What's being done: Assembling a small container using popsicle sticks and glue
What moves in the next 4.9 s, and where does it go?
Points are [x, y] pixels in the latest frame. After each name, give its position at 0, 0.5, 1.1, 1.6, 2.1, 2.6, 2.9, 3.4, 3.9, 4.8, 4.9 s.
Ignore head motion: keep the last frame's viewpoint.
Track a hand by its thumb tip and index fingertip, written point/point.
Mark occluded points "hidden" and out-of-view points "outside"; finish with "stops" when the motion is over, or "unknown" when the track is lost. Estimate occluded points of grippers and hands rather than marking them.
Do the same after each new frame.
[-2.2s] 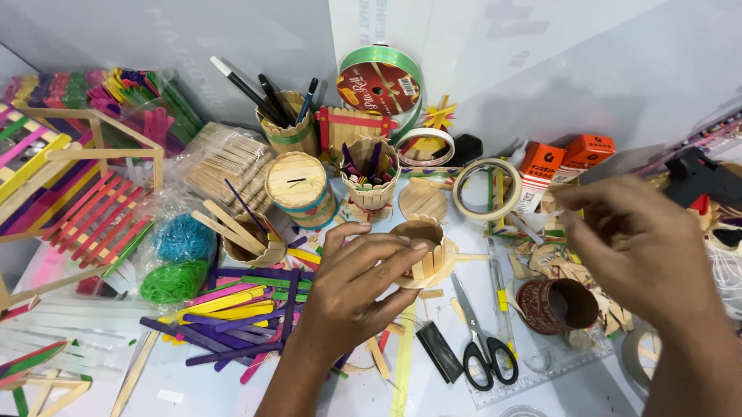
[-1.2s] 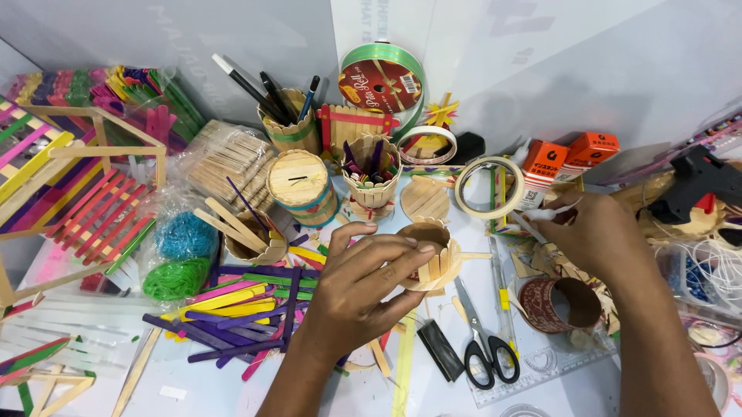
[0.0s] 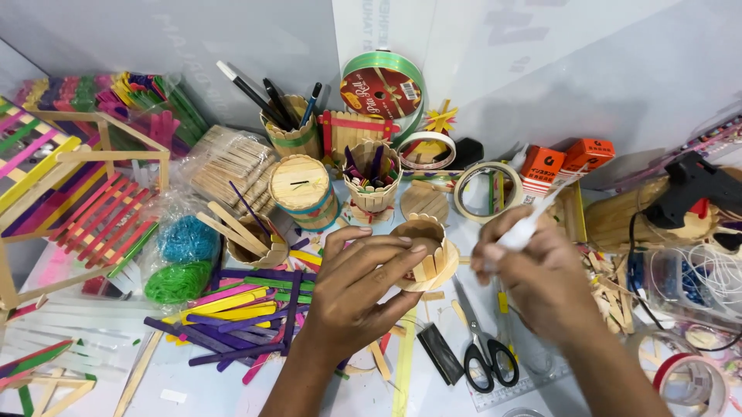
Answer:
small popsicle-stick cup with round base: [424, 253] [432, 256] [430, 251] [432, 249] [430, 251] [428, 251] [427, 249] [427, 249] [413, 241] [406, 242] [407, 242]
small white glue bottle with long nozzle: [517, 235] [485, 274] [475, 271] [476, 271] [475, 274] [473, 275] [472, 273] [472, 270] [511, 264] [529, 254] [522, 255]
left hand: [426, 282]/[422, 254] [436, 283]/[435, 260] [436, 279]/[434, 257] [433, 274]/[429, 258] [435, 271]/[428, 263] [433, 272]/[426, 266] [431, 269]/[425, 263] [430, 267]/[425, 259] [419, 259]/[412, 253] stops
right hand: [486, 251]/[494, 239] [457, 290]/[451, 235] [440, 292]/[444, 221] [437, 287]/[448, 224] [431, 292]/[448, 223] [429, 290]/[448, 224] [427, 288]/[446, 224] [424, 286]/[444, 221] [478, 289]/[472, 253] [531, 265]/[521, 237] [530, 263]/[517, 237]

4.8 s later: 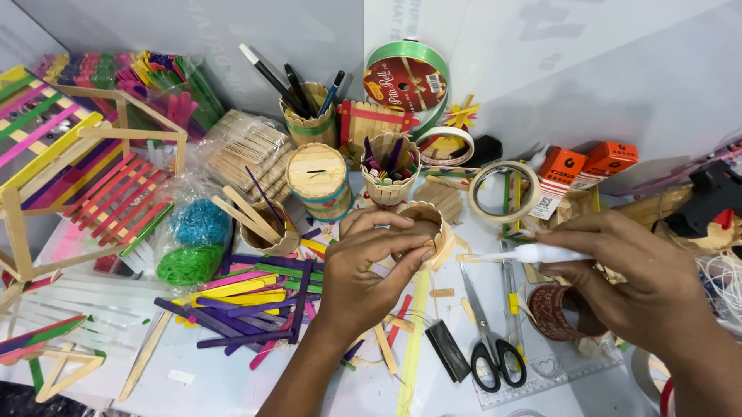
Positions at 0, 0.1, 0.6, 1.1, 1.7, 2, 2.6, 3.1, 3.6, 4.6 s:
small white glue bottle with long nozzle: [547, 253] [540, 253] [526, 253] [523, 253] [527, 250] [529, 248] [531, 246] [531, 247] [565, 211] hidden
right hand: [549, 265]/[541, 235] [548, 262]/[537, 235] [566, 251]/[527, 237] [571, 251]/[525, 238] [571, 241]/[533, 232] [581, 238]/[533, 228] [575, 234]/[535, 226] [556, 242]/[533, 223] [557, 228]/[565, 190] [498, 252]/[521, 213]

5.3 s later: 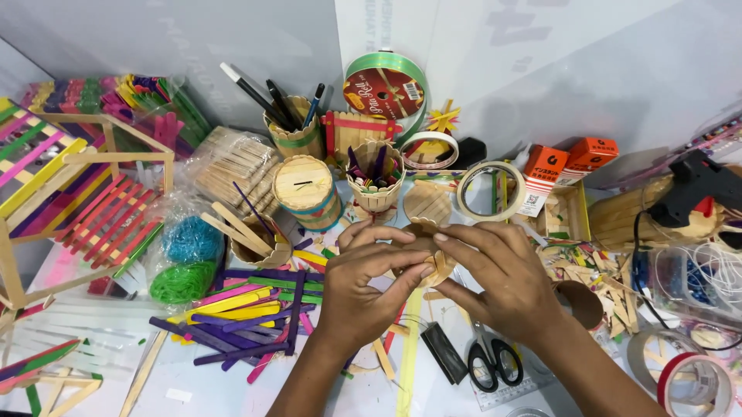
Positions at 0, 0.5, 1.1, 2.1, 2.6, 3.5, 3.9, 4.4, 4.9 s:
right hand: [433, 281]/[440, 239] [436, 286]/[439, 247] [439, 288]/[441, 250] [440, 290]/[442, 252] [440, 288]/[442, 252] [439, 288]/[443, 253] [439, 290]/[442, 253] [440, 292]/[446, 252] [417, 290]/[449, 217]

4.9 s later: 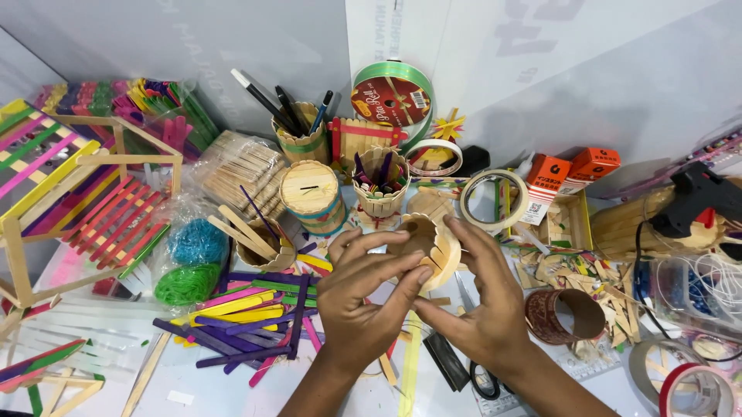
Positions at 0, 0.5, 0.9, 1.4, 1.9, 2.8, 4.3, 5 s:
small popsicle-stick cup with round base: [425, 250] [428, 253] [428, 256] [424, 257] [426, 257] [437, 273] [431, 258] [350, 241]
left hand: [430, 268]/[421, 260] [426, 267]/[423, 246] [426, 263]/[427, 250] [419, 278]/[416, 257] [436, 287]/[433, 285] [393, 292]/[409, 222] [423, 291]/[404, 207] [317, 240]/[340, 192]
right hand: [420, 294]/[452, 223] [422, 288]/[446, 227] [420, 291]/[447, 227] [414, 304]/[447, 230] [427, 294]/[454, 236] [424, 311]/[483, 239] [424, 303]/[450, 224] [471, 329]/[457, 311]

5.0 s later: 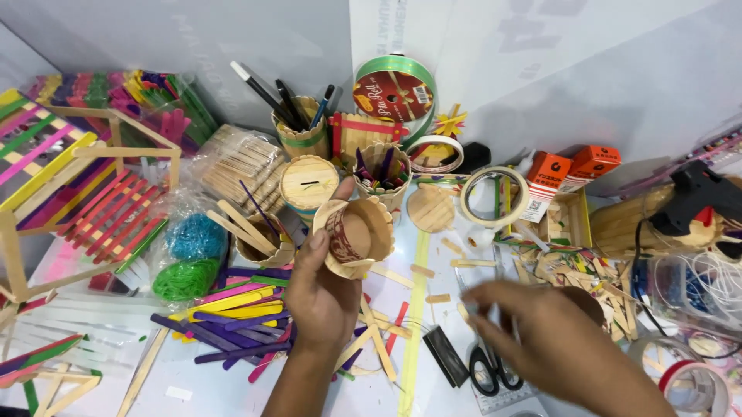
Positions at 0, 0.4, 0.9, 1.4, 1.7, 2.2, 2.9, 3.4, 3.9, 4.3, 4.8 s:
small popsicle-stick cup with round base: [354, 236] [360, 237] [370, 253] [374, 268] [377, 270] [378, 270] [379, 270] [380, 266] [397, 266] stops
black-handled scissors: [486, 353] [480, 335] [485, 333] [472, 322] [469, 321] [468, 320] [467, 320] [473, 319] [479, 317] stops
left hand: [320, 235]/[343, 187] [324, 235]/[352, 196] [338, 238]/[377, 204] [349, 240]/[394, 216] [352, 239]/[397, 218] [356, 238]/[397, 218] [355, 236]/[398, 218] [350, 235]/[396, 222] [369, 240]/[398, 254] [372, 243]/[410, 233] [372, 243]/[411, 233]
right hand: [472, 324]/[458, 307] [483, 373]/[503, 348] [509, 368]/[486, 341] [489, 362]/[474, 305] [486, 358]/[468, 310] [488, 351]/[467, 316] [485, 357]/[469, 313] [489, 359]/[475, 310] [489, 354]/[476, 310] stops

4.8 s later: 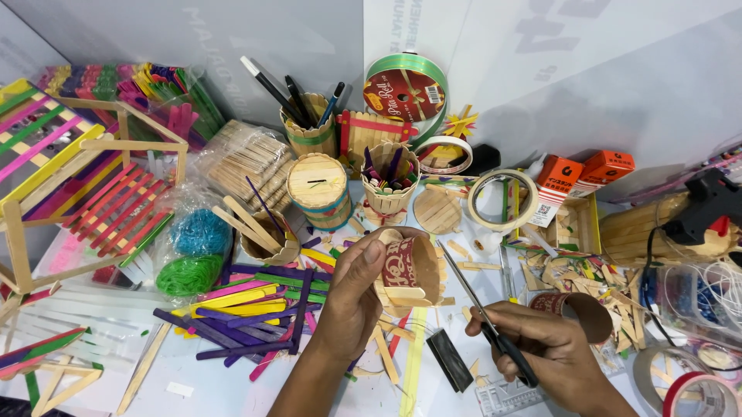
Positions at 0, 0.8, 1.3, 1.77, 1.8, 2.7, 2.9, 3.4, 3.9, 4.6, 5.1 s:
small popsicle-stick cup with round base: [408, 269] [391, 242] [376, 239] [379, 237] [381, 235] [447, 260] [458, 256] [476, 250] [475, 264] [473, 247] [447, 261]
black-handled scissors: [488, 323] [489, 321] [443, 384] [453, 388] [454, 388] [480, 400] stops
left hand: [381, 244]/[419, 235] [358, 246]/[378, 208] [326, 222]/[402, 212] [333, 221]/[402, 208] [336, 222]/[401, 207] [471, 300]/[426, 223] [496, 323]/[432, 217] [452, 295]/[444, 228] [476, 312]/[454, 242] [445, 290]/[439, 222] [464, 289]/[431, 211]
right hand: [495, 356]/[484, 314] [486, 355]/[477, 316] [475, 394]/[454, 385] [453, 386]/[456, 385] [453, 386]/[456, 385] [450, 307]/[461, 219] [453, 286]/[450, 252] [490, 258]/[454, 234] [503, 262]/[451, 241] [448, 286]/[460, 223] [444, 304]/[461, 218]

